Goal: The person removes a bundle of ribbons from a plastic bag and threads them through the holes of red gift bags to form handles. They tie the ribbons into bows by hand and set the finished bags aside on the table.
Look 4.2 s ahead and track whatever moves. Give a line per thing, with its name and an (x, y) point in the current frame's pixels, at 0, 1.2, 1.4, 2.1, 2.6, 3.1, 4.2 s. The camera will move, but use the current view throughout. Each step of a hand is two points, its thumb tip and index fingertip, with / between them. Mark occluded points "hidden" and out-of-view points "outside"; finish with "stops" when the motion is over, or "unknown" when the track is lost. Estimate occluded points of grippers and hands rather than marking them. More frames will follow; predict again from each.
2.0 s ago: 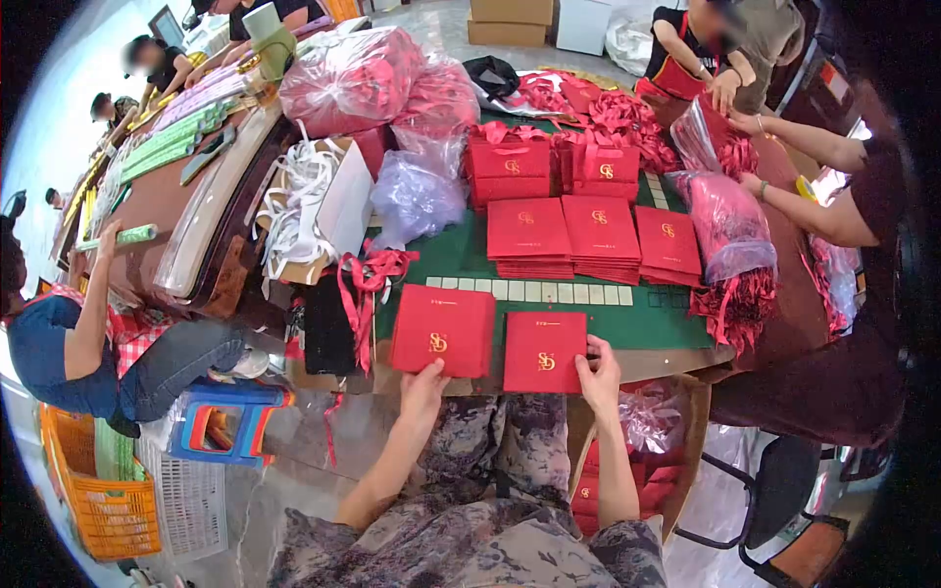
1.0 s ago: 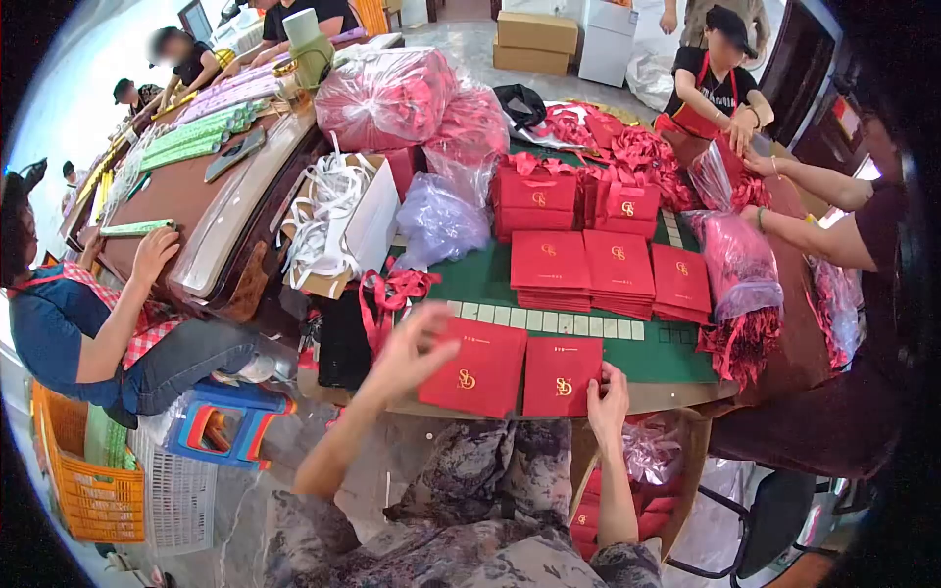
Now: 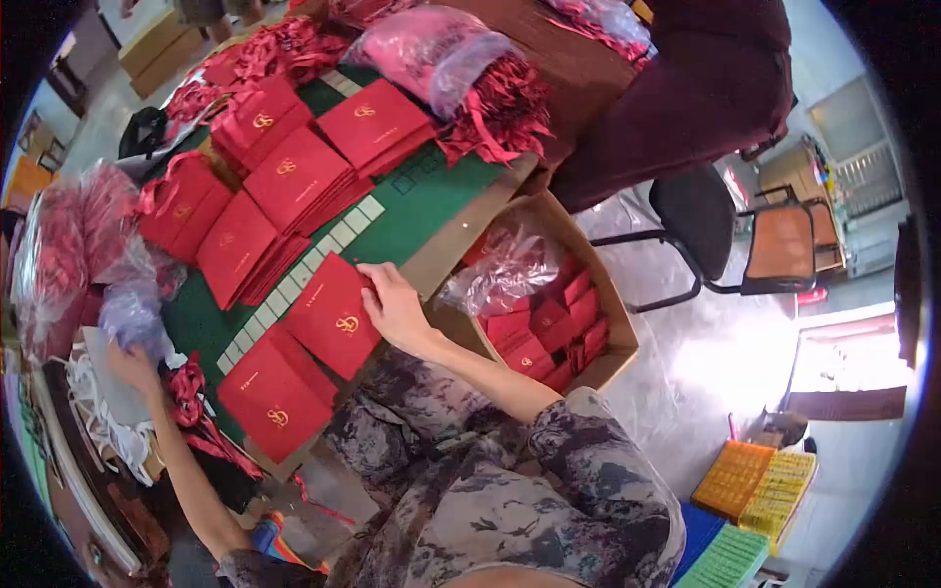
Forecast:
crumpled clear bluish plastic bag: (134, 316) (490, 263) (493, 264) (495, 279) stops
left hand: (127, 345)/(113, 332) (417, 428)/(416, 409) (395, 431)/(390, 415) (358, 404)/(349, 387) (372, 389)/(355, 366) (388, 368)/(360, 334) (376, 343)/(396, 335)
right hand: (364, 294)/(364, 269) (463, 271)/(462, 256) (457, 283)/(459, 269) (438, 293)/(449, 260) (373, 342)/(364, 291) (454, 191)/(471, 160) (417, 360)/(411, 349)

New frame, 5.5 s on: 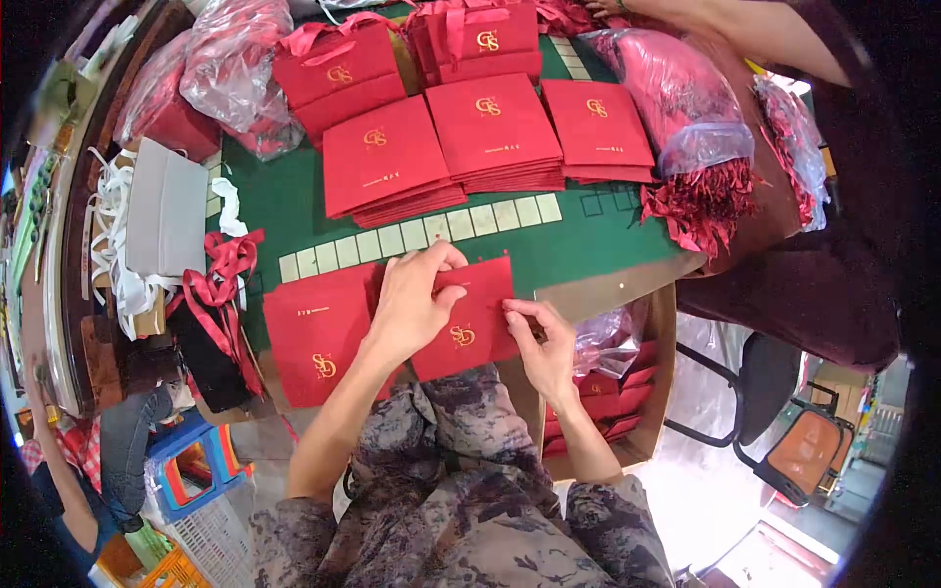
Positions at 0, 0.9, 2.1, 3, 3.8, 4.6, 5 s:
stack of flat red gift bags: (321, 335) (321, 335) (334, 336) (323, 331) (335, 339) (328, 336) (300, 338)
red gift bag with gold logo: (462, 319) (480, 329) (460, 304) (464, 296) stops
left hand: (458, 294)/(453, 265) (497, 438)/(499, 424) (307, 373)/(285, 347) (360, 389)/(282, 366) (298, 354)/(304, 333) (286, 348)/(306, 329) (310, 371)/(328, 354)
right hand: (515, 314)/(510, 302) (526, 315)/(522, 308) (487, 287)/(487, 280) (369, 337)/(368, 314) (382, 332)/(398, 321) (392, 292)/(400, 304) (350, 377)/(369, 328)

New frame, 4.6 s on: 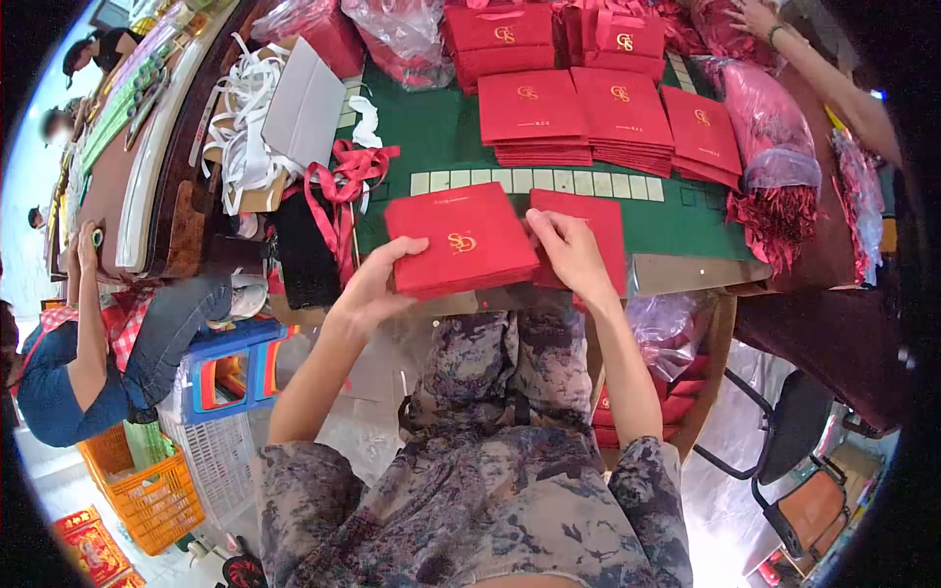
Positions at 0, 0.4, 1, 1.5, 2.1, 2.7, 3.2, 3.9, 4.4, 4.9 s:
stack of flat red gift bags: (460, 240) (425, 241) (423, 230) stops
red gift bag with gold logo: (581, 240) (581, 240) (581, 240) (581, 240) (569, 268) (569, 284) (574, 289) (583, 292) (588, 300) (590, 316)
left hand: (418, 240)/(436, 232) (428, 273)/(443, 265) (498, 302)/(494, 282) (566, 257)/(568, 227) (585, 253)/(580, 219) (589, 261)/(582, 252) (582, 261)/(582, 242) (585, 270)/(596, 254) (587, 275)/(602, 260) (609, 290)/(598, 278)
right hand: (532, 212)/(527, 231) (473, 279)/(496, 244) (451, 215)/(466, 186) (619, 232)/(625, 230) (622, 264)/(624, 264) (595, 276)/(604, 244) (606, 269)/(609, 258) (607, 273)/(614, 269) (608, 273)/(616, 270) (620, 260)/(617, 249)

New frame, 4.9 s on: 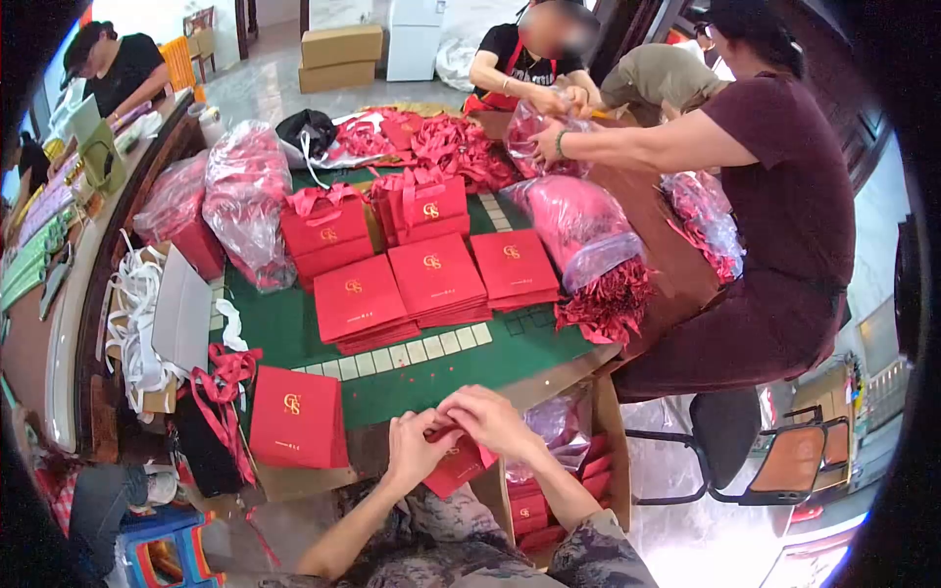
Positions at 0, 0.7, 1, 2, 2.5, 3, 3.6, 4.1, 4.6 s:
red gift bag with gold logo: (453, 457) (423, 456) (419, 461) (419, 439) (416, 442) (422, 437) (430, 436) stops
red satin ribbon: hidden (454, 453) (445, 434) (457, 419) (423, 410) (428, 407) (436, 405) stops
left hand: (458, 433)/(445, 428) (440, 438)/(442, 430) (429, 440)/(429, 431) (411, 404)/(406, 395) (392, 437)/(384, 413) (389, 441)/(391, 421) (391, 434)/(398, 420) (392, 432)/(401, 417) (399, 434)/(405, 422)
right hand: (453, 410)/(449, 403) (446, 426)/(443, 421) (447, 386)/(447, 392) (511, 444)/(516, 441) (448, 446)/(435, 431) (423, 430)/(422, 425) (417, 436)/(419, 429) stops

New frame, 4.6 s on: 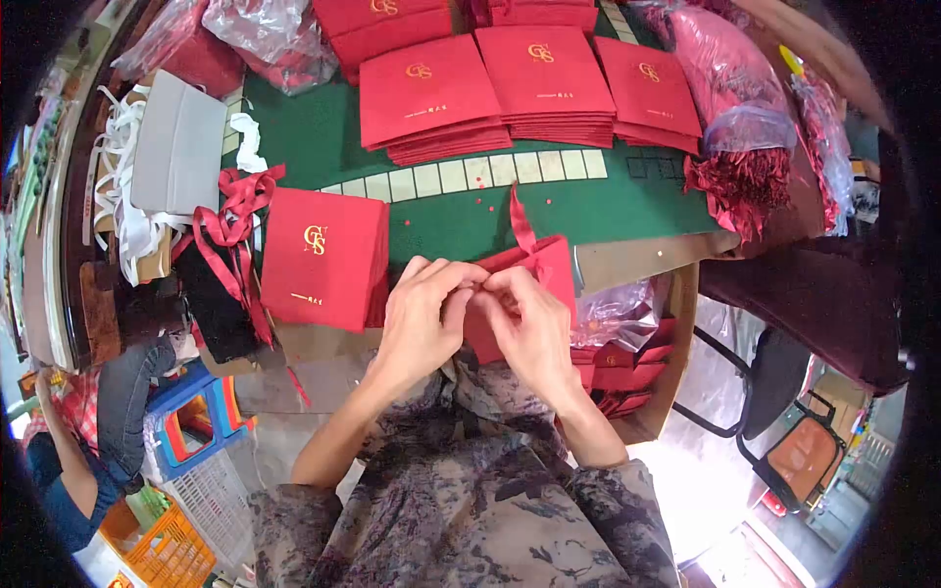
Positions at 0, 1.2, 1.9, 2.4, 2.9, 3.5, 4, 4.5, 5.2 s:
red gift bag with gold logo: (515, 298) (508, 328) (510, 325) (509, 327) (515, 324) (520, 322) (464, 286) (494, 284) (506, 300)
red satin ribbon: (534, 259) (508, 298) (511, 305) (511, 300) (517, 302) (538, 223) (471, 197) (520, 204) (509, 211)
red satin ribbon: hidden hidden hidden hidden hidden hidden hidden (685, 181) (637, 227)
left hand: (464, 293)/(477, 277) (494, 271)/(472, 259) (483, 246)/(475, 248) (483, 239)/(476, 241) (492, 249)/(490, 248) (502, 327)/(489, 280) (439, 305)/(423, 245) (522, 349)/(537, 307) (508, 275)/(496, 242)
right hand: (486, 294)/(493, 286) (494, 217)/(497, 228) (505, 220)/(515, 222) (500, 227)/(498, 224) (506, 240)/(502, 241) (563, 179)/(559, 176) (691, 204)/(701, 179) (661, 207)/(667, 191) (541, 279)/(545, 269)

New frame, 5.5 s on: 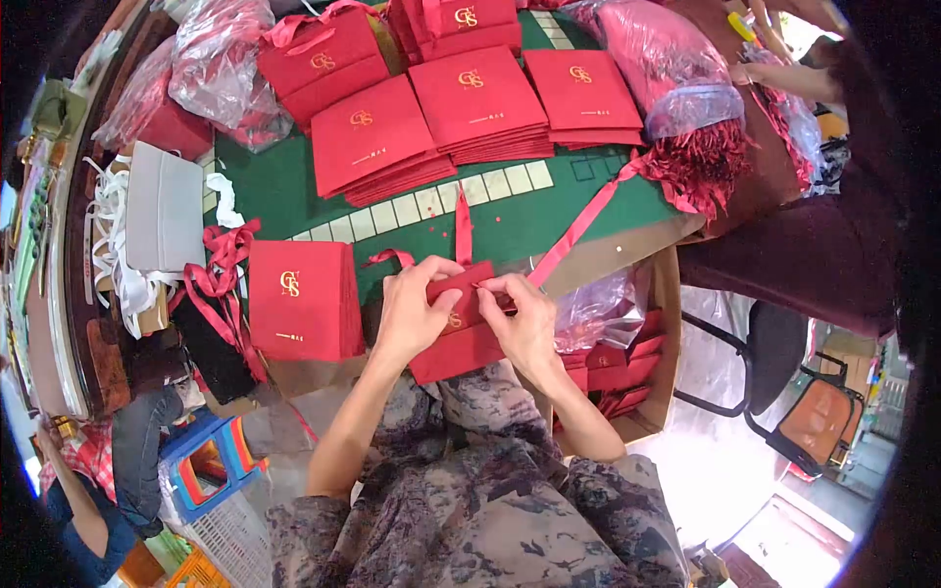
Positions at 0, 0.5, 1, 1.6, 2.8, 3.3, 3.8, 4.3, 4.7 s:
red satin ribbon: (573, 232) (574, 232) (571, 235) (573, 232) (524, 303) (461, 297) (462, 314) stops
left hand: (456, 294)/(452, 273) (453, 291)/(456, 271) (460, 284)/(461, 272) (486, 314)/(481, 306) (431, 318)/(413, 286) (417, 329)/(410, 305) (407, 311)/(410, 305) (416, 312)/(421, 307) (418, 318)/(424, 308)
right hand: (485, 294)/(490, 288) (478, 292)/(488, 288) (479, 286)/(480, 277) (489, 295)/(475, 290) (543, 249)/(545, 243) (439, 313)/(445, 304) (447, 329)/(444, 324) stops

